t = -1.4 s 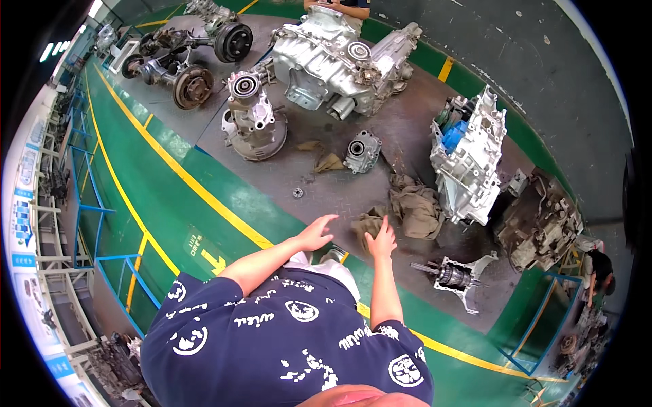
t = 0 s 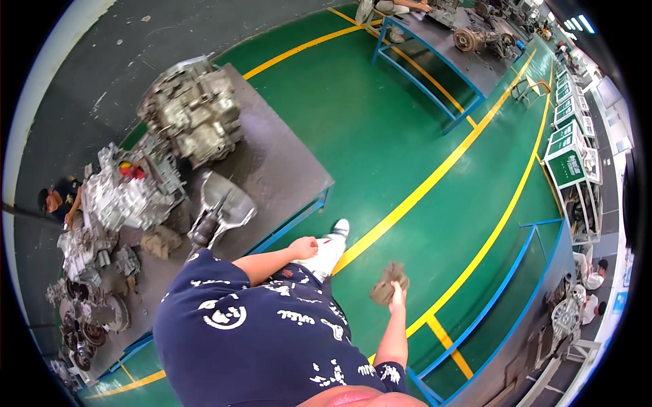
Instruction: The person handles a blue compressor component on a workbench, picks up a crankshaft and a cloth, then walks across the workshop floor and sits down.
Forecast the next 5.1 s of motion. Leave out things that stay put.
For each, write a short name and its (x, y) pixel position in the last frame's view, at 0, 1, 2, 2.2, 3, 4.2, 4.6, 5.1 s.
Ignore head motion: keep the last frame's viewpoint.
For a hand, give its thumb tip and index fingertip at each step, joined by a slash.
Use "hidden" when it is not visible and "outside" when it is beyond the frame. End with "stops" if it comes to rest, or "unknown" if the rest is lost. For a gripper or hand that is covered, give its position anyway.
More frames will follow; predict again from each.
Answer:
small olive-brown cloth: (389, 283) (377, 64) (206, 37) (190, 43) (116, 111) (94, 159) (94, 157) (97, 153)
left hand: (320, 250)/(318, 247) (320, 98)/(320, 101) (220, 71)/(219, 84) (197, 67)/(194, 85) (135, 123)/(141, 130) (92, 160)/(94, 165) (95, 156)/(97, 161) (97, 155)/(102, 158)
right hand: (393, 284)/(396, 278) (373, 60)/(373, 63) (206, 34)/(205, 40) (186, 43)/(188, 48) (115, 110)/(117, 113) (96, 155)/(101, 156) (86, 181)/(90, 183) (86, 187)/(89, 186)

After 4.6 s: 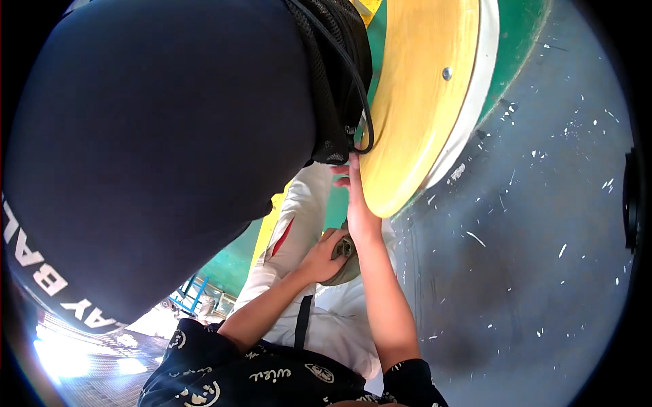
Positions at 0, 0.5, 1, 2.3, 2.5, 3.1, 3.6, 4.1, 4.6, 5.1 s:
small olive-brown cloth: (343, 256) (326, 264) (323, 257) (262, 243) (264, 247) (229, 234) (245, 273) (296, 291) (288, 273) (272, 275)
left hand: (344, 256)/(347, 231) (341, 253)/(339, 231) (336, 246)/(334, 225) (251, 245)/(259, 234) (253, 250)/(256, 241) (221, 233)/(210, 221) (235, 273)/(219, 260) (284, 288)/(276, 284) (281, 272)/(278, 258) (267, 271)/(259, 254)
right hand: (351, 163)/(349, 148) (324, 139)/(335, 136) (343, 144)/(357, 135) (410, 250)/(413, 239) (407, 257)/(413, 242) (289, 271)/(272, 256) (404, 167)/(398, 147) (255, 364)/(246, 346) (359, 264)/(361, 234) (395, 267)/(401, 252)

